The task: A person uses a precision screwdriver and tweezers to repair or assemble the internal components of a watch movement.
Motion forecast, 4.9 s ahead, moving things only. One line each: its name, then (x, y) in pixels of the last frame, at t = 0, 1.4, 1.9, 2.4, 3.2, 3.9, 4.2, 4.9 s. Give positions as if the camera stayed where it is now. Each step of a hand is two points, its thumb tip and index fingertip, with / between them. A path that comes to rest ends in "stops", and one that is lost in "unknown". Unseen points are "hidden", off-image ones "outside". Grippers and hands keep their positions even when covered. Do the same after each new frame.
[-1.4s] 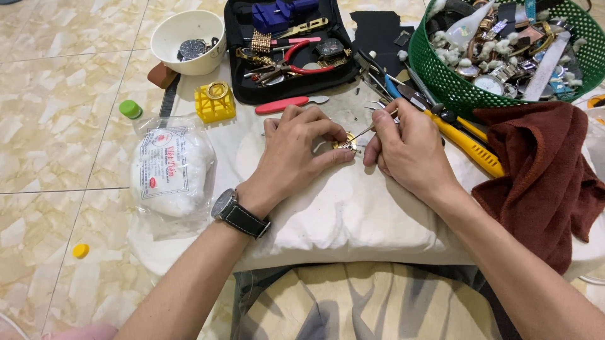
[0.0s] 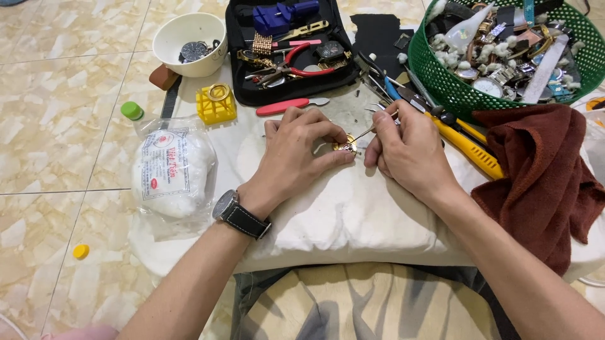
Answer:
right hand: (382, 113)/(371, 129) (381, 115)/(370, 130) (378, 114)/(377, 117) (368, 127)/(372, 124) (363, 122)/(370, 120) (362, 120)/(370, 121) (362, 121)/(371, 123) (368, 117)/(375, 121)

